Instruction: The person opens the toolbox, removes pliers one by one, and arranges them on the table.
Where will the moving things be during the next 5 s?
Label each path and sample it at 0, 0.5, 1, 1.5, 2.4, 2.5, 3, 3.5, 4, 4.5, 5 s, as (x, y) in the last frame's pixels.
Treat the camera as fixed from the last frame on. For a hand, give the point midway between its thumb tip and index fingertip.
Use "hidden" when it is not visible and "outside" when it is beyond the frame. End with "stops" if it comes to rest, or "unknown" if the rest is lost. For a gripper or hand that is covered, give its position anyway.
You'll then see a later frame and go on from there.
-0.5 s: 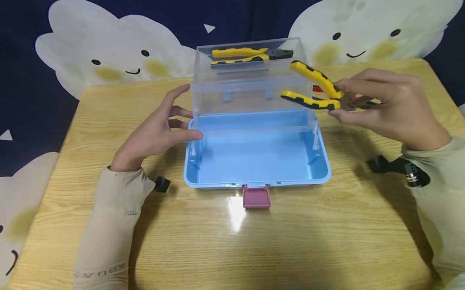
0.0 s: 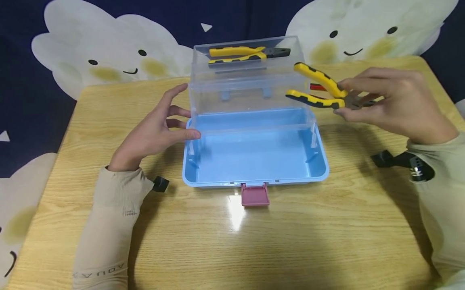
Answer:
yellow and black pliers: (330, 90) (338, 91) (346, 91) (351, 92) (350, 99) (349, 100) (346, 105) (344, 108) (343, 112) stops
right hand: (342, 101) (350, 102) (358, 101) (362, 100) (360, 106) (360, 106) (357, 111) (356, 115) stops

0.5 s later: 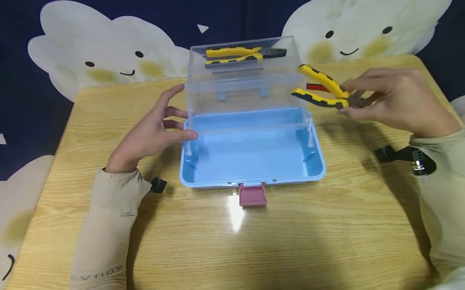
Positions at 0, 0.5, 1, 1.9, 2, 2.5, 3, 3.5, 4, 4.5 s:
yellow and black pliers: (333, 91) (342, 90) (347, 92) (346, 99) (346, 100) (342, 104) (341, 108) (340, 112) stops
right hand: (346, 101) (354, 100) (358, 100) (356, 105) (356, 106) (354, 111) (352, 114) stops

